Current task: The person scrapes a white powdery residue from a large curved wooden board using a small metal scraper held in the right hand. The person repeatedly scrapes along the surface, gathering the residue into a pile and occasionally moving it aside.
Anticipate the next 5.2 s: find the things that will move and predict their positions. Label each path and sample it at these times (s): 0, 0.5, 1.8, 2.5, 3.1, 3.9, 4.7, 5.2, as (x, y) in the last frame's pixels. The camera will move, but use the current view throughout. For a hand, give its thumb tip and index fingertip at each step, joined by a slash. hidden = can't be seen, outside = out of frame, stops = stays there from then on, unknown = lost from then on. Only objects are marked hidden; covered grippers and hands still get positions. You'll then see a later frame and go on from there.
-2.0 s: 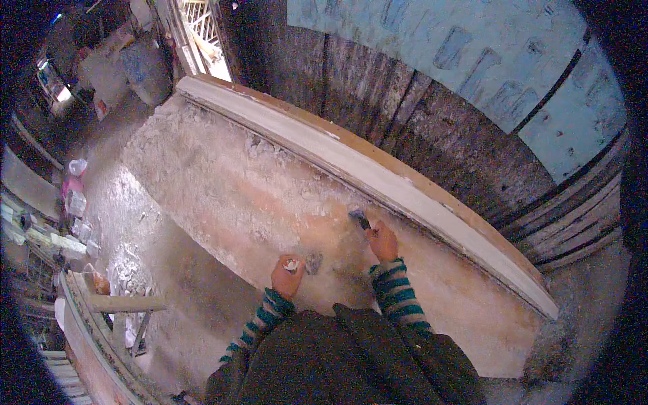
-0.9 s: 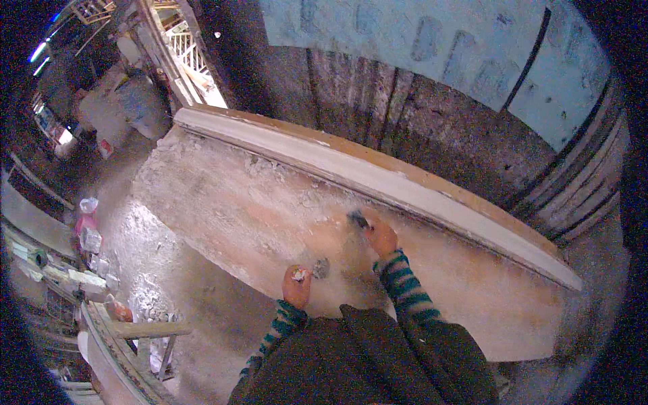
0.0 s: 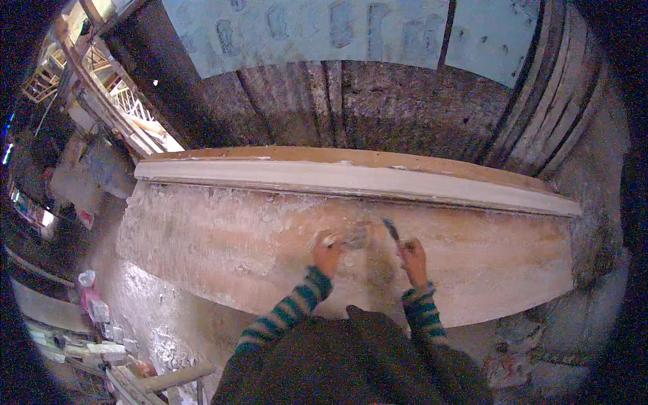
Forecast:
metal scraper with dark handle: (394, 233) (428, 267) (425, 258) (415, 255) (408, 263) (366, 264) (373, 264) (378, 262)
small dusty brush with white handle: (347, 239) (277, 204) (390, 245) (378, 255) (308, 242) (277, 281) (299, 291) (301, 293)
left hand: (338, 241)/(333, 237) (273, 203)/(269, 201) (372, 240)/(363, 233) (363, 249)/(356, 242) (305, 241)/(297, 238) (275, 283)/(268, 282) (297, 291)/(292, 289) (299, 294)/(296, 293)
right hand: (396, 243)/(398, 245) (431, 279)/(435, 282) (430, 271)/(434, 268) (421, 268)/(426, 263) (414, 275)/(419, 269) (372, 276)/(373, 267) (377, 271)/(380, 267) (382, 270)/(383, 266)

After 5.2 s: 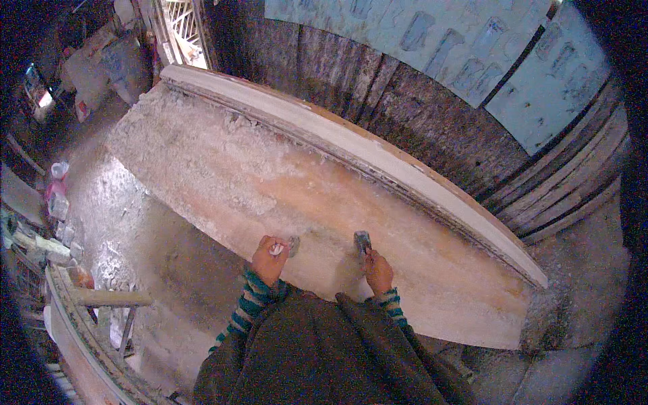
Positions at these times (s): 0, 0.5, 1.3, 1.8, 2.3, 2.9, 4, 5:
metal scraper with dark handle: (364, 246) (371, 238) (321, 225) (391, 260) (399, 254) (413, 267) (410, 280) (424, 283)
small dusty brush with white handle: (288, 247) (289, 246) (275, 261) (274, 231) (355, 255) (361, 231) (312, 175) (365, 195)
left hand: (285, 247)/(282, 245) (291, 248)/(288, 243) (273, 262)/(269, 257) (273, 225)/(270, 221) (342, 245)/(341, 243) (350, 224)/(348, 220) (306, 168)/(304, 166) (364, 191)/(356, 185)
right hand: (367, 254)/(367, 252) (373, 243)/(375, 242) (333, 240)/(331, 230) (392, 274)/(395, 266) (399, 272)/(402, 264) (410, 283)/(414, 276) (406, 294)/(409, 287) (420, 300)/(424, 294)

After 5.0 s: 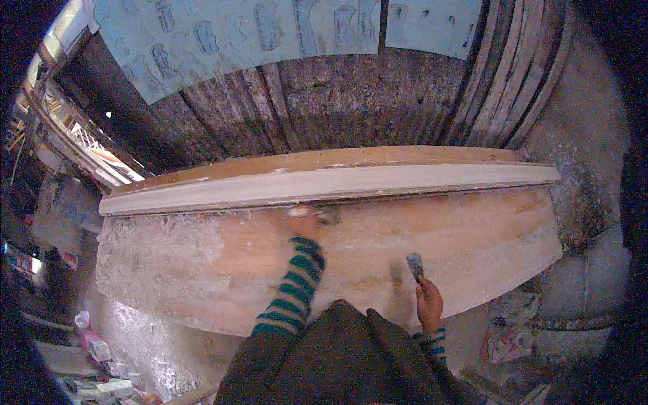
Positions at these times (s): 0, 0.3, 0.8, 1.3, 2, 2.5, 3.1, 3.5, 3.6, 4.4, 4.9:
metal scraper with dark handle: (417, 270) (389, 252) (411, 266) (365, 238) (314, 215) (384, 235) (386, 261) (355, 260) (344, 252) (271, 227) (274, 217)
small dusty brush with white handle: (317, 214) (210, 239) (376, 226) (224, 245) (230, 275) (319, 235) (232, 223) (277, 239) (269, 241) (223, 272) (226, 267)
left hand: (314, 211)/(304, 209) (211, 239)/(202, 238) (367, 222)/(360, 219) (221, 247)/(216, 247) (231, 279)/(227, 282) (322, 237)/(313, 233) (229, 223)/(223, 226) (265, 239)/(258, 238) (264, 239)/(257, 237) (225, 274)/(219, 273) (226, 267)/(221, 265)
right hand: (421, 289)/(424, 281) (396, 272)/(398, 263) (414, 285)/(416, 276) (372, 250)/(376, 243) (324, 223)/(328, 218) (393, 247)/(395, 243) (396, 271)/(397, 265) (365, 269)/(368, 263) (353, 262)/(357, 255) (277, 233)/(278, 221) (279, 224)/(284, 217)

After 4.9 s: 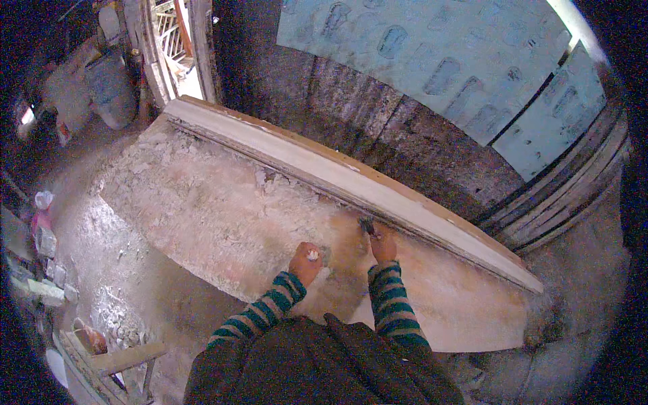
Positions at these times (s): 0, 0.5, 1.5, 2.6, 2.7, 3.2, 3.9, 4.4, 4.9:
metal scraper with dark handle: (369, 228) (361, 229) (416, 299) (382, 273) (375, 272) (361, 268) (337, 293) (318, 280) (311, 284)
small dusty brush with white handle: (320, 256) (319, 256) (374, 238) (260, 218) (217, 206) (309, 263) (229, 235) (249, 275) (243, 277)
left hand: (319, 257)/(315, 253) (320, 258)/(316, 252) (372, 235)/(366, 230) (251, 214)/(247, 207) (224, 203)/(219, 196) (307, 262)/(303, 255) (225, 234)/(218, 232) (248, 277)/(241, 270) (241, 277)/(234, 274)
right hand: (372, 236)/(377, 233) (363, 239)/(368, 238) (415, 311)/(416, 310) (384, 286)/(387, 281) (383, 287)/(384, 282) (367, 283)/(371, 277) (344, 304)/(349, 298) (321, 290)/(331, 286) (318, 293)/(327, 288)

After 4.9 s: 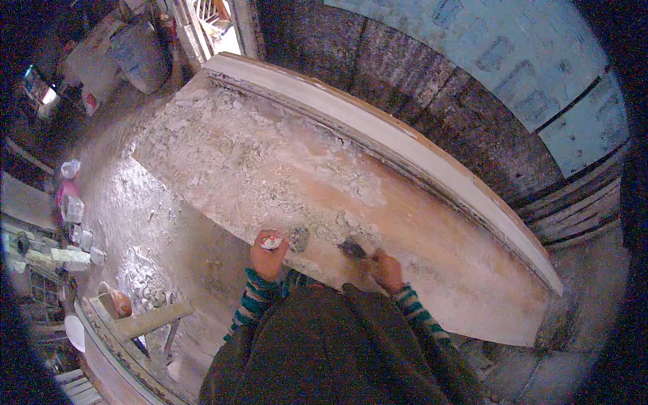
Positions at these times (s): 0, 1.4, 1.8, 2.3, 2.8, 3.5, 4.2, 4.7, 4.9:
metal scraper with dark handle: (356, 251) (402, 265) (397, 263) (400, 267) (373, 238) (382, 247) (397, 250) (373, 235) (367, 251)
small dusty brush with white handle: (289, 240) (358, 229) (273, 170) (302, 206) (293, 215) (297, 242) (286, 243) (282, 246) (275, 252)
left hand: (286, 239)/(279, 236) (357, 222)/(354, 216) (278, 168)/(273, 165) (302, 200)/(298, 196) (289, 212)/(281, 208) (295, 242)/(288, 238) (284, 243)/(277, 239) (280, 248)/(272, 245) (272, 254)/(264, 253)
right hand: (363, 261)/(372, 256) (408, 280)/(415, 280) (404, 277)/(410, 278) (407, 279)/(413, 277) (378, 250)/(385, 246) (389, 255)/(395, 254) (404, 257)/(410, 257) (381, 243)/(391, 241) (375, 261)/(383, 258)

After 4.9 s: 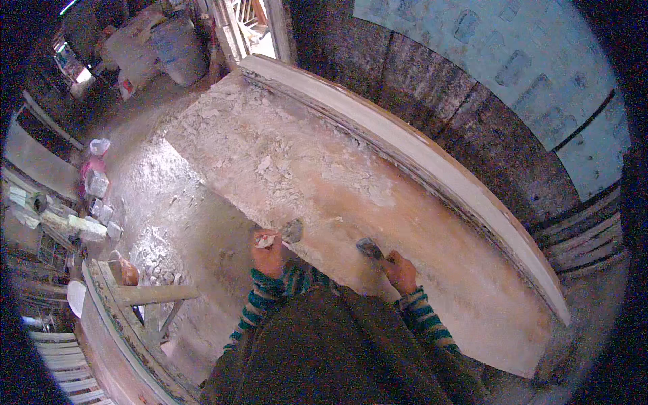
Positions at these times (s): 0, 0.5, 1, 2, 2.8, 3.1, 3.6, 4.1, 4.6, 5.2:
metal scraper with dark handle: (373, 250) (357, 234) (324, 225) (355, 262) (355, 261) (353, 254) (345, 249) (342, 243) (357, 257) (348, 256)
small dusty brush with white handle: (282, 235) (276, 247) (252, 230) (241, 132) (246, 118) (312, 199) (236, 130) (293, 210) (211, 135) (301, 221)
left hand: (280, 236)/(273, 234) (272, 250)/(266, 249) (249, 234)/(242, 233) (248, 132)/(245, 128) (254, 120)/(248, 112) (309, 192)/(307, 186) (242, 133)/(239, 127) (289, 205)/(287, 199) (214, 138)/(212, 132) (295, 211)/(294, 208)
right hand: (379, 260)/(388, 259) (364, 243)/(375, 240) (326, 234)/(335, 231) (360, 278)/(364, 283) (355, 278)/(361, 284) (354, 272)/(359, 277) (347, 267)/(354, 270) (345, 262)/(352, 266) (359, 276)/(366, 280) (350, 274)/(359, 278)

